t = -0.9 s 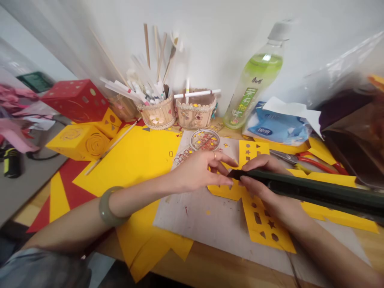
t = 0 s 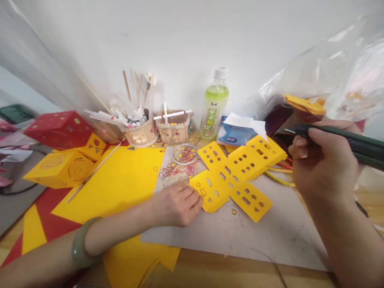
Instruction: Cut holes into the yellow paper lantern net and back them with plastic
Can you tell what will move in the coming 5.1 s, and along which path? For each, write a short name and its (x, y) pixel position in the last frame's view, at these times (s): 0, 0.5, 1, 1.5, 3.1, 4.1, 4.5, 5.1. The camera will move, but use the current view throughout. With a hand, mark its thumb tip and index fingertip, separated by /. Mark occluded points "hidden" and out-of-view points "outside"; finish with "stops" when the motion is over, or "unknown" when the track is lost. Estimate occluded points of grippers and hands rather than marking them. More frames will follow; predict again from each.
yellow paper lantern net: (228, 174) (227, 165) (223, 164) (222, 163) (220, 165) (219, 165) (218, 163) (216, 161)
dark green craft knife: (339, 142) (283, 174) (262, 188) (255, 189) (251, 195) (251, 195) (260, 200) (271, 203)
right hand: (306, 128)/(324, 133) (222, 173)/(224, 171) (213, 181)/(213, 181) (211, 182)/(212, 183) (214, 185)/(214, 186) (216, 188)/(217, 189) stops

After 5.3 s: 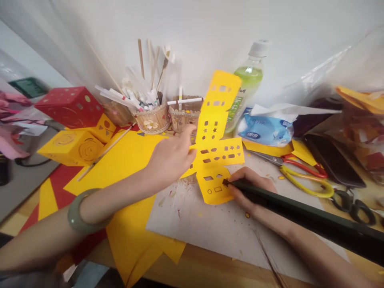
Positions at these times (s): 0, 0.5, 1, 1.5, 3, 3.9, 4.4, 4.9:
yellow paper lantern net: (211, 154) (201, 152) stops
dark green craft knife: (303, 214) (291, 206) (274, 201) (269, 200) (268, 203) (266, 203) (267, 204) (276, 195)
left hand: (192, 145)/(199, 128) (202, 195)/(209, 193) (204, 193)/(210, 192) (204, 193)/(209, 192) (205, 192)/(209, 192) (203, 194)/(209, 193) (203, 192)/(209, 193) (200, 193)/(206, 193)
right hand: (231, 186)/(230, 185) (227, 181)/(226, 180) (224, 179)/(224, 180) (223, 180)/(224, 179) (226, 183)/(226, 182) (222, 183)/(226, 181) (222, 184)/(226, 183) (228, 186)/(231, 185)

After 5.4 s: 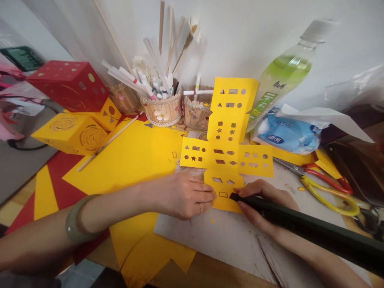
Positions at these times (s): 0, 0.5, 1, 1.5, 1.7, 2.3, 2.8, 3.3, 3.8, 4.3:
yellow paper lantern net: (224, 156) (223, 163) (265, 180) (260, 176) (258, 174) (256, 164) (253, 162) (251, 163) stops
dark green craft knife: (307, 226) (317, 246) outside (350, 230) (348, 214) (298, 203) (284, 205) (278, 208) (279, 208) (296, 176)
left hand: (211, 205)/(214, 204) (197, 174)/(208, 172) (217, 180)/(239, 177) (217, 169)/(227, 165) (207, 183)/(213, 180) (214, 189)/(219, 183) (213, 191)/(220, 181) (213, 191)/(219, 181) (213, 191)/(219, 182) (215, 189)/(217, 184)
right hand: (242, 198)/(243, 198) (240, 208)/(241, 208) (252, 235)/(256, 240) (249, 188)/(249, 189) (252, 183)/(252, 184) (232, 176)/(232, 177) (229, 179)/(229, 179) (230, 181)/(229, 181) (231, 184)/(232, 184) (241, 172)/(244, 172)

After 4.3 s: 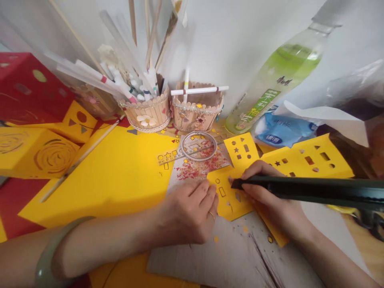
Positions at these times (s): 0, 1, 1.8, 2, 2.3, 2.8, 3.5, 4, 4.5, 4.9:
yellow paper lantern net: (257, 176) (254, 258) (252, 260) (251, 259) (252, 257) (253, 258) (255, 261) (256, 260) (266, 272) (267, 272)
dark green craft knife: (309, 190) (305, 226) (298, 228) (296, 226) (294, 229) (299, 232) (313, 228) (322, 225) (338, 240) (349, 245)
left hand: (216, 206)/(217, 198) (207, 193)/(209, 195) (207, 192)/(207, 195) (207, 192)/(210, 195) (208, 193)/(209, 194) (207, 194)/(212, 194) (210, 205)/(208, 194) (210, 216)/(216, 185) (221, 218)/(232, 179) (222, 223)/(242, 190)
right hand: (244, 183)/(247, 182) (227, 197)/(227, 198) (224, 199)/(225, 199) (225, 199)/(225, 201) (225, 198)/(225, 201) (229, 203)/(233, 207) (228, 200)/(230, 204) (231, 200)/(232, 202) (247, 199)/(250, 203) (250, 200)/(253, 202)

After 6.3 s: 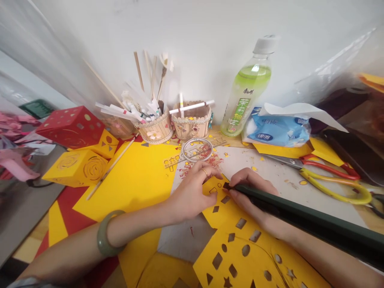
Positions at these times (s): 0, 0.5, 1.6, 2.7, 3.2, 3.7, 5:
yellow paper lantern net: (248, 242) (247, 240) (245, 235) (242, 231) (245, 234) (242, 228) (240, 229)
dark green craft knife: (305, 218) (302, 211) (285, 178) (293, 173) (300, 173) (300, 179) (295, 191)
left hand: (215, 192)/(223, 180) (219, 199)/(223, 180) (216, 195)/(223, 179) (213, 178)/(214, 180) (209, 182)/(210, 176) (209, 186)/(218, 183) (207, 185)/(216, 181)
right hand: (234, 188)/(234, 189) (230, 185)/(232, 187) (235, 181)/(236, 181) (231, 179)/(234, 178) (237, 176)/(239, 175) (227, 177)/(227, 177) (231, 181)/(230, 181)

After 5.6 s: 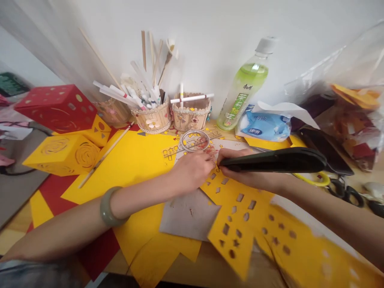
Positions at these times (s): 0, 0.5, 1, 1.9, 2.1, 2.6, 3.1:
yellow paper lantern net: (243, 208) (251, 201) (252, 198) (252, 199) (253, 201) (250, 165) (249, 163)
dark green craft knife: (273, 162) (293, 174) (283, 176) (291, 175) (289, 173) (290, 176) (296, 185)
left hand: (210, 167)/(210, 169) (210, 174)/(213, 177) (211, 174)/(215, 175) (212, 163)/(217, 166) (218, 158)/(222, 165) (211, 163)/(216, 168) (210, 164)/(216, 168)

